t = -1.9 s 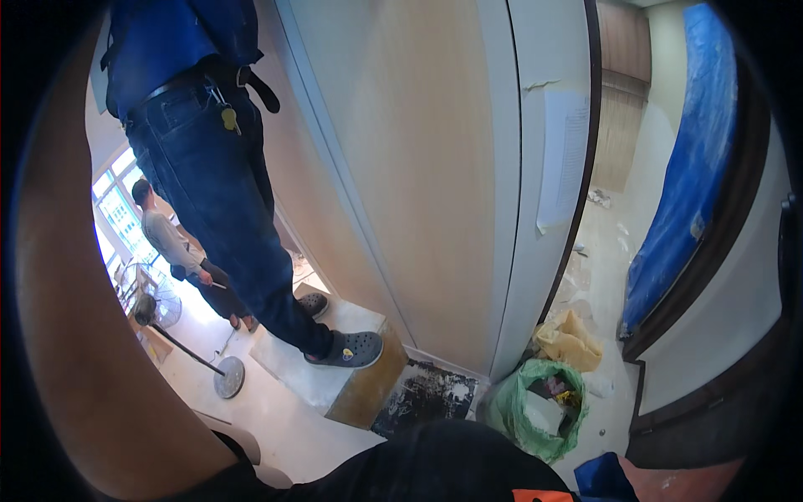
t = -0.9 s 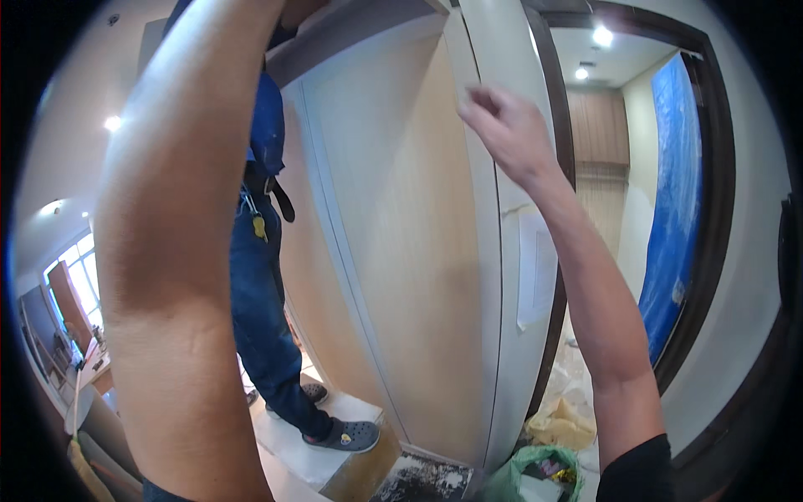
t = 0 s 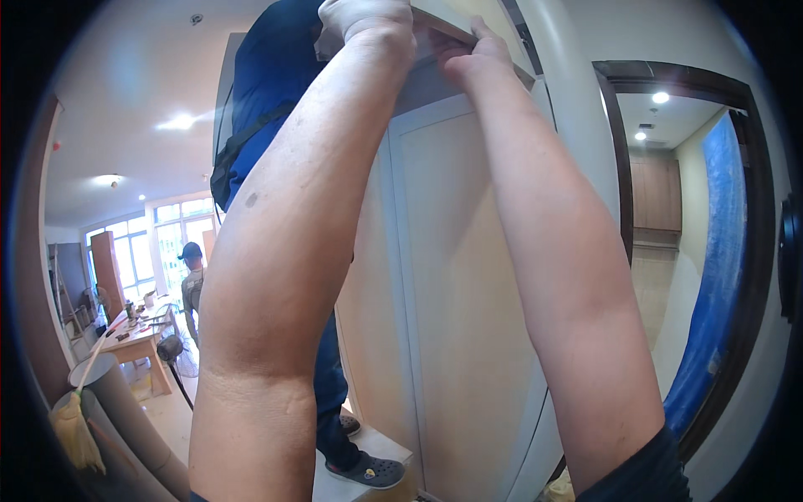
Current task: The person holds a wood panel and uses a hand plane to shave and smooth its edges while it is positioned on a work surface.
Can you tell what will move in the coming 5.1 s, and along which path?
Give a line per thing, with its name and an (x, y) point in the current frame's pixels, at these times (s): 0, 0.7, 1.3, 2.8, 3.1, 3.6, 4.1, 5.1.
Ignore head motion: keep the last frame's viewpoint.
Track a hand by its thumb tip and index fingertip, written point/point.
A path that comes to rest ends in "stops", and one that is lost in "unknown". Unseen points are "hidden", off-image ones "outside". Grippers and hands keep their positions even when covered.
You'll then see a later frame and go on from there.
white-framed wooden cabinet door panel: (452, 15) (391, 23) (354, 142) (119, 400) (103, 395) (119, 344) (144, 343) (192, 290)
left hand: outside (313, 3)/(316, 7) (247, 181)/(262, 160) (85, 452)/(81, 427) unknown
right hand: (482, 17)/(465, 16) (466, 24)/(464, 29) (514, 125)/(496, 119) (209, 391)/(205, 368) (166, 382)/(157, 367) (188, 354)/(176, 346) (204, 349)/(194, 341) (233, 315)/(232, 309)

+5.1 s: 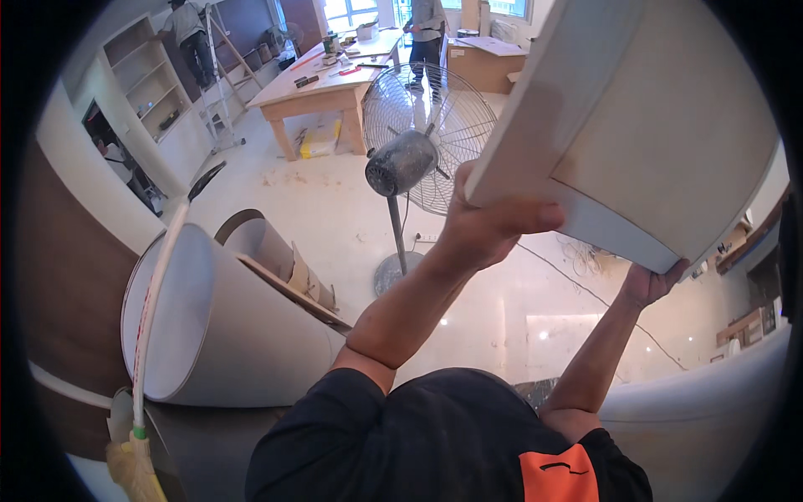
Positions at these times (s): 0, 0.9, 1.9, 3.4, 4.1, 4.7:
white-framed wooden cabinet door panel: (652, 119) (658, 94) (490, 28) (317, 35) (295, 63) (289, 74)
left hand: (550, 216)/(548, 174) (596, 86)/(599, 75) (478, 39)/(472, 30) (308, 50)/(301, 51) (282, 78)/(282, 80) (266, 86)/(270, 86)
right hand: (684, 263)/(684, 230) (699, 167)/(702, 159) (567, 44)/(561, 35) (347, 26)/(344, 26) (317, 61)/(316, 64) (304, 69)/(305, 71)

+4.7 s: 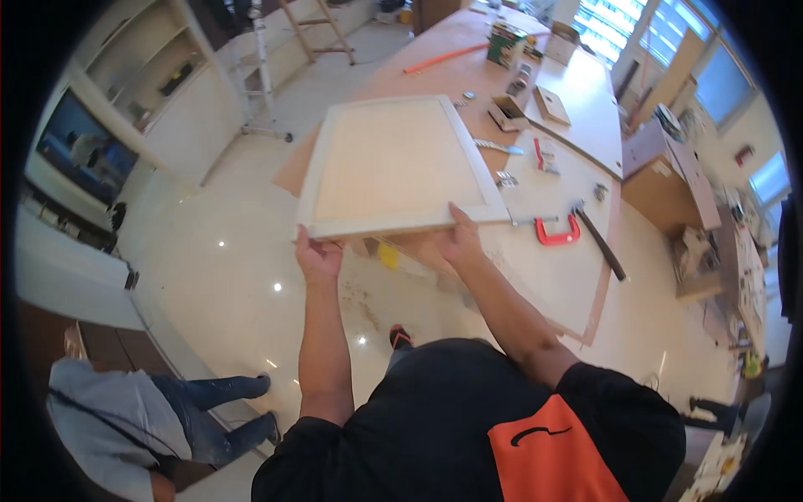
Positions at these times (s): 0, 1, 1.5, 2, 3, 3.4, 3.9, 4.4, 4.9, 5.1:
white-framed wooden cabinet door panel: (391, 161) (342, 179) (360, 160) (345, 164) (358, 153) stops
wooden hand plane: hidden (448, 216) (481, 215) (469, 225) (394, 220) (351, 260) (279, 254) (328, 230) (274, 197) (285, 199)
left hand: (309, 220)/(323, 210) (279, 233)/(289, 235) (289, 206)/(288, 210) (284, 214)/(272, 219) (335, 238)/(358, 226) (348, 239)/(352, 240) (283, 242)/(282, 239) (320, 226)/(317, 225) (271, 194)/(280, 202) (281, 197)/(291, 205)
right hand: (449, 202)/(446, 196) (474, 215)/(472, 197) (493, 213)/(492, 202) (485, 214)/(480, 201) (397, 184)/(394, 181) (363, 255)/(366, 246) (326, 194)/(323, 181) (314, 189)/(311, 169) stops

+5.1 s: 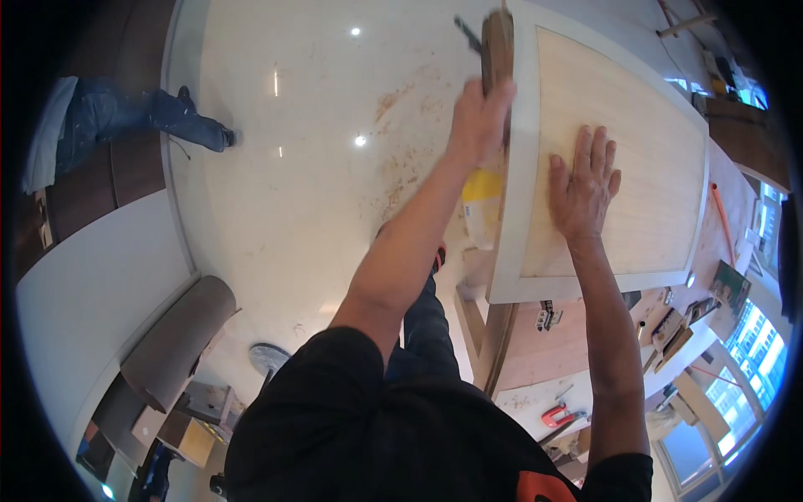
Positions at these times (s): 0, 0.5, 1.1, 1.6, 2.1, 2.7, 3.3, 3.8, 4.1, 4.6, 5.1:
wooden hand plane: (498, 73) (495, 75) (498, 92) (481, 226) (475, 374) (536, 420) (534, 424) (544, 432) (538, 426) (538, 443) (539, 471)
claw hammer with dark handle: (558, 430) (558, 430) (558, 430) (558, 430) (558, 430) (558, 430) (558, 430) (558, 430) (563, 422) (555, 439) (601, 431)
left hand: (509, 86)/(496, 99) (505, 91)/(488, 101) (503, 118)/(487, 113) (482, 245)/(476, 231) (440, 369)/(473, 360) (600, 354)/(619, 346) (605, 347)/(611, 341) (565, 379)/(573, 374) (556, 381)/(559, 374) (533, 428)/(525, 425) (549, 441)/(556, 431)
right hand: (553, 154)/(588, 128) (553, 154)/(587, 127) (553, 153)/(586, 126) (553, 155)/(589, 127) (512, 336)/(487, 325) (533, 427)/(532, 416) (528, 432)/(528, 426) (537, 439)/(541, 434) (529, 432)/(530, 429) (539, 449)/(538, 435) (537, 477)/(543, 460)

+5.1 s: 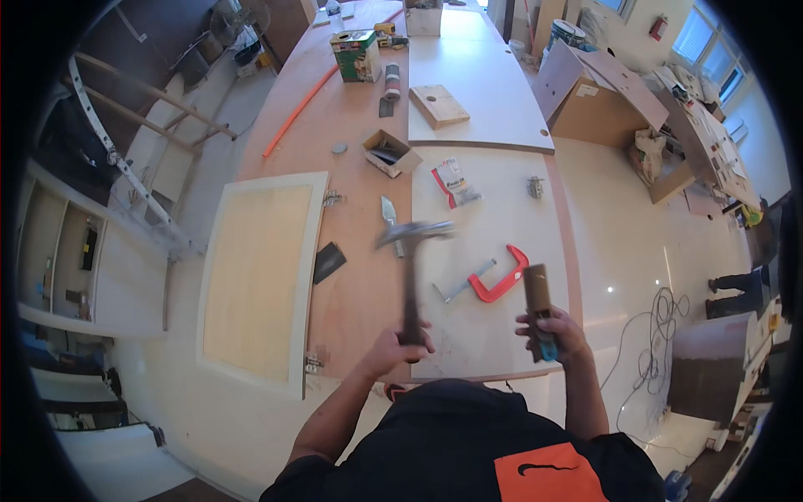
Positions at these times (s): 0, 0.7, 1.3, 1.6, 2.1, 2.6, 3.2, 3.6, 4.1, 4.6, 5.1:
wooden hand plane: (540, 311) (374, 313) (354, 328) (357, 331) (384, 334) (411, 325) (336, 398) (265, 450) (276, 437) (263, 385) (241, 372)
claw hammer with dark handle: (410, 282) (355, 391) (355, 413) (359, 413) (366, 399) (360, 299) (361, 339) stops
left hand: (427, 346)/(429, 330) (360, 400)/(353, 389) (360, 418)/(351, 415) (361, 419)/(353, 417) (368, 402)/(361, 403) (379, 321)/(362, 307) (350, 412)/(331, 405) (282, 453)/(281, 449) (274, 437)/(285, 431) (265, 386)/(274, 384) (247, 374)/(259, 375)
right hand: (539, 320)/(527, 304) (370, 315)/(367, 310) (349, 331)/(349, 325) (353, 335)/(352, 328) (382, 340)/(379, 332) (409, 332)/(407, 323) (309, 384)/(299, 369) unknown

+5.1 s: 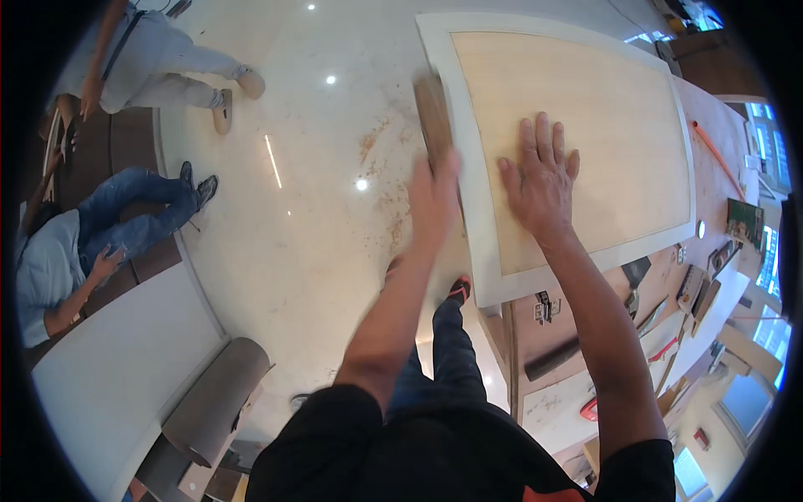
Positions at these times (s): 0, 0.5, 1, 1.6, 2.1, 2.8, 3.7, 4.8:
wooden hand plane: (435, 129) (393, 41) (421, 99) (443, 157) (465, 216) (463, 238) (408, 52) (398, 51)
left hand: (449, 153)/(441, 165) (419, 62)/(416, 86) (441, 113)/(435, 134) (458, 179)/(451, 177) (475, 225)/(464, 216) (476, 256)/(467, 250) (434, 69)/(428, 89) (415, 58)/(417, 81)

